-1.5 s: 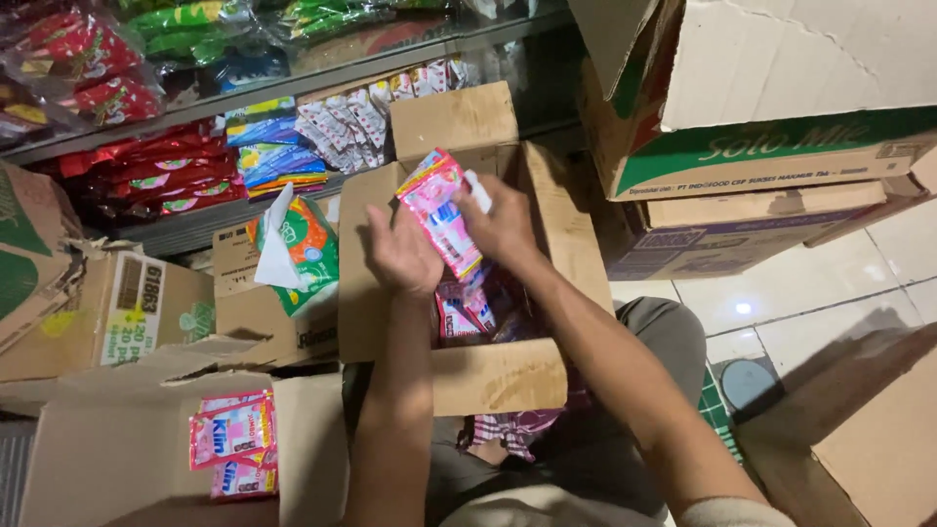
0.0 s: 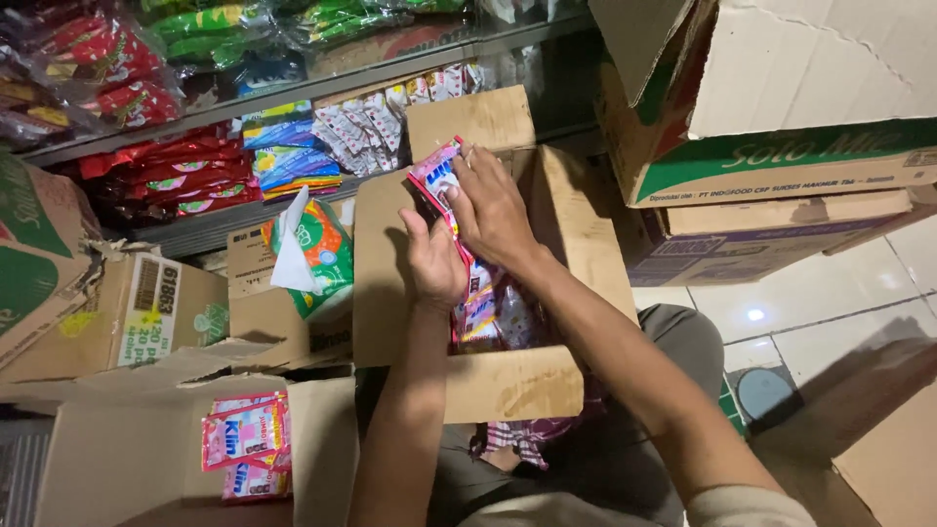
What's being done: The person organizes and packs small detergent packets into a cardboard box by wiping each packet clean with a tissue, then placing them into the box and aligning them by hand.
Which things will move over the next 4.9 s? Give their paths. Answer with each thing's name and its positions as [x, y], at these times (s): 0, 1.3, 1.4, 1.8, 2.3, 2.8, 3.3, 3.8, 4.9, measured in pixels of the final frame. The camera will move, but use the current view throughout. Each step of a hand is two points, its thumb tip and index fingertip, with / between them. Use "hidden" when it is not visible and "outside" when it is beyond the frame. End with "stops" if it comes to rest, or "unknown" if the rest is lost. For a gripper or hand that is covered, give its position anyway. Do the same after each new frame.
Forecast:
strip of pink detergent sachets: [448, 208] [453, 224] [455, 226] [465, 230] [471, 233] [471, 241] [463, 248] [461, 257] [486, 236]
crumpled white tissue: [452, 193] [451, 178] [469, 167] [493, 157] [487, 196] [479, 180] [468, 192] hidden [505, 187]
left hand: [392, 214]/[457, 181] [378, 213]/[442, 174] [372, 218]/[428, 185] [388, 211]/[445, 182] [433, 198]/[462, 183] [492, 221]/[479, 196] [464, 221]/[461, 211] [395, 194]/[442, 182] [467, 255]/[480, 201]
right hand: [448, 191]/[452, 159] [444, 203]/[436, 189] [455, 185]/[447, 169] [471, 166]/[467, 156] [496, 159]/[473, 156] [482, 185]/[476, 156] [461, 204]/[451, 181] [455, 214]/[451, 192] [494, 186]/[495, 167]

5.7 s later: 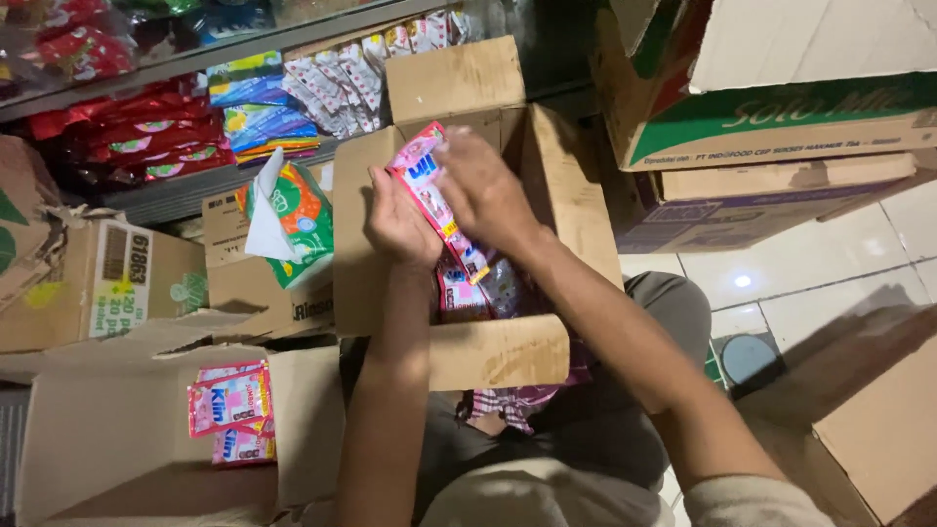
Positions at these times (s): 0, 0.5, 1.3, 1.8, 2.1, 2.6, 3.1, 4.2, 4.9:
strip of pink detergent sachets: [436, 202] [470, 195] [457, 168] [441, 190] [439, 187] [443, 208] [448, 205] [447, 196] [457, 193]
crumpled white tissue: [447, 143] [508, 151] [437, 171] [449, 148] [479, 173] [477, 188] [484, 179] [494, 170] [505, 173]
left hand: [359, 179]/[396, 152] [461, 186]/[470, 167] [392, 164]/[435, 141] [399, 171]/[424, 157] [438, 175]/[432, 145] [443, 205]/[442, 195] [444, 193]/[448, 184] [401, 154]/[430, 157] [414, 165]/[437, 175]
right hand: [439, 176]/[433, 150] [482, 143]/[493, 126] [428, 215]/[419, 175] [441, 170]/[441, 136] [461, 183]/[460, 152] [456, 198]/[453, 178] [463, 197]/[462, 171] [471, 191]/[472, 161] [490, 197]/[486, 168]

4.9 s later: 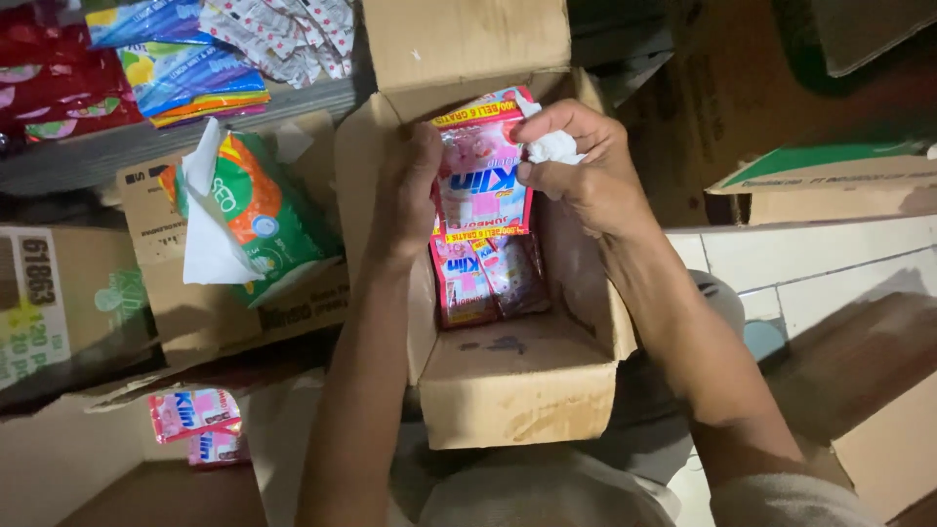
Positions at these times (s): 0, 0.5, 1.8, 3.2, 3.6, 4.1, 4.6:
strip of pink detergent sachets: [482, 176] [491, 178] [462, 177] [405, 177] [431, 178] [460, 200] [441, 196]
crumpled white tissue: [553, 149] [560, 145] [367, 172] [381, 198] [436, 241] [524, 189] [421, 257]
left hand: [423, 135]/[452, 141] [447, 113]/[482, 149] [294, 192]/[368, 187] [290, 185]/[384, 146] [347, 160]/[410, 156] [433, 191]/[433, 152] [365, 210]/[392, 189]
right hand: [526, 181]/[527, 141] [522, 171]/[532, 130] [364, 247]/[353, 195] [383, 243]/[367, 201] [434, 296]/[411, 246] [500, 192]/[497, 156] [409, 324]/[402, 283]

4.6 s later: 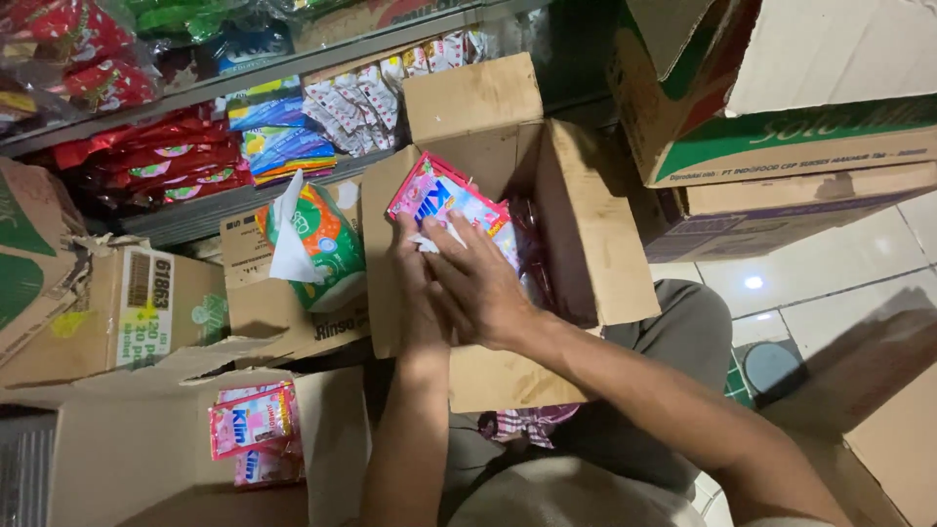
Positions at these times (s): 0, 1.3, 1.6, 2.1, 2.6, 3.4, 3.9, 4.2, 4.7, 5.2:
strip of pink detergent sachets: [451, 208] [445, 156] [445, 150] [430, 151] [405, 140] [421, 198] [469, 224] [461, 222] [445, 213] [452, 224]
crumpled white tissue: [436, 237] [495, 155] [507, 137] [501, 159] [481, 164] [448, 173] [483, 149] [498, 169] [463, 152] [498, 193]
left hand: [400, 214]/[418, 208] [404, 134]/[415, 123] [396, 118]/[422, 120] [414, 162]/[433, 166] [389, 177]/[427, 178] [443, 198]/[449, 205] [478, 213]/[481, 246] [466, 213]/[437, 212] [460, 189]/[418, 210] [435, 190]/[448, 208]
right hand: [429, 286]/[424, 257] [455, 166]/[456, 136] [462, 145]/[460, 120] [453, 171]/[454, 153] [432, 202]/[429, 142] [444, 191]/[439, 133] [461, 151]/[462, 139] [504, 140]/[482, 134] [472, 156]/[435, 137] [463, 194]/[475, 202]

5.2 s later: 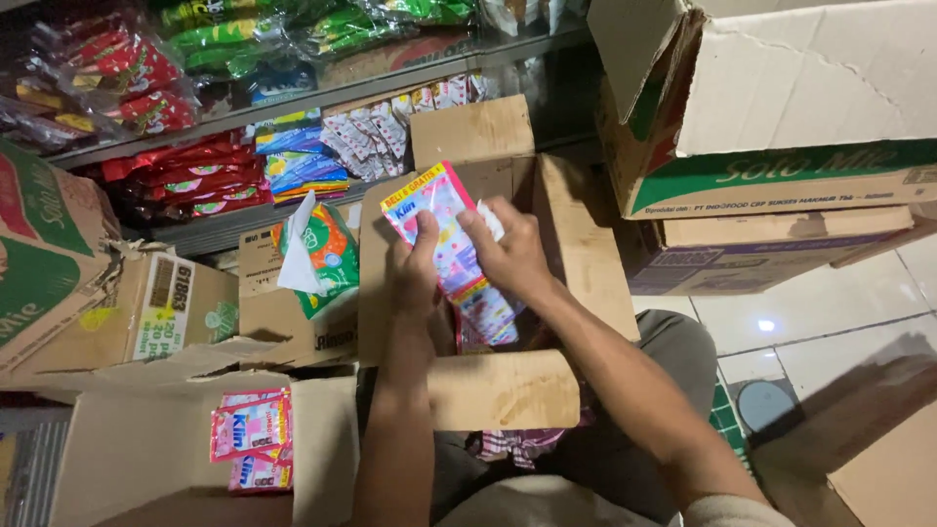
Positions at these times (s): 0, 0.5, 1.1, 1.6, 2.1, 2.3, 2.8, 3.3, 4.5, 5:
strip of pink detergent sachets: [447, 246] [433, 214] [423, 225] [434, 200] [441, 188] [417, 195] [411, 220] [469, 232] [409, 182] [386, 161]
crumpled white tissue: [489, 220] [446, 236] [488, 196] [493, 206] [503, 196] [488, 196] [463, 201] [437, 206] [493, 220] [493, 219]
left hand: [432, 214]/[445, 232] [443, 213]/[462, 198] [389, 204]/[401, 177] [430, 192]/[424, 179] [425, 198]/[439, 193] [458, 200]/[471, 204] [386, 210]/[422, 203] [383, 231]/[429, 206] [424, 166]/[381, 133] [392, 147]/[351, 116]
right hand: [457, 219]/[468, 226] [424, 237]/[426, 194] [457, 185]/[441, 191] [449, 217]/[462, 221] [468, 186]/[474, 215] [465, 198]/[474, 175] [434, 223]/[434, 182] [413, 253]/[399, 222] [457, 238]/[462, 221] [464, 238]/[467, 224]

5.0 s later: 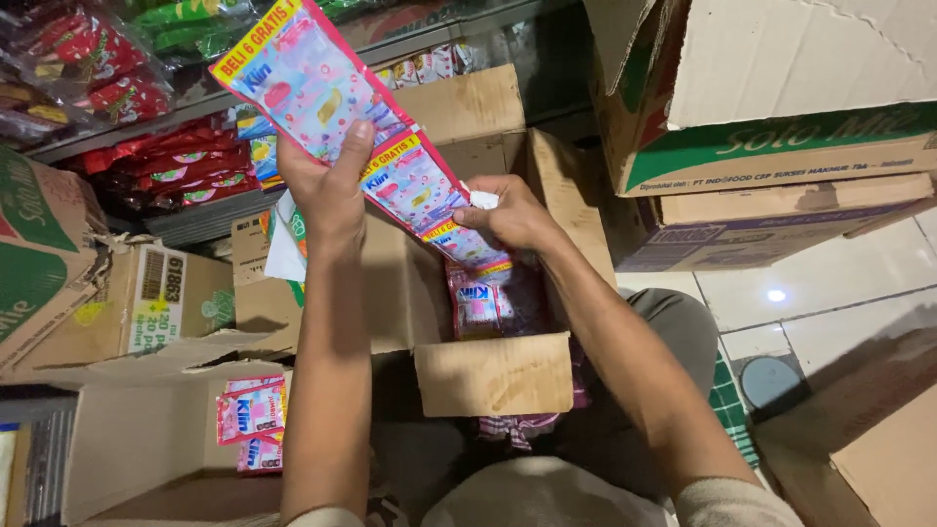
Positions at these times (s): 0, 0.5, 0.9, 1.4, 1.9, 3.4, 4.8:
strip of pink detergent sachets: [366, 143] [421, 189] [439, 197] [429, 199] [447, 204] [484, 220] [411, 201]
crumpled white tissue: [483, 201] [493, 186] [499, 178] [485, 187] [502, 185] [535, 162] [485, 205]
left hand: [368, 128]/[323, 96] [407, 175]/[381, 151] [398, 184]/[382, 157] [420, 191]/[407, 191] [448, 211]/[434, 196] [461, 212]/[464, 209] [421, 217]/[403, 197]
right hand: [454, 220]/[457, 207] [463, 205]/[470, 187] [474, 186]/[476, 177] [458, 200]/[461, 202] [474, 209]/[481, 183] [502, 178]/[506, 168] [453, 227]/[456, 206]

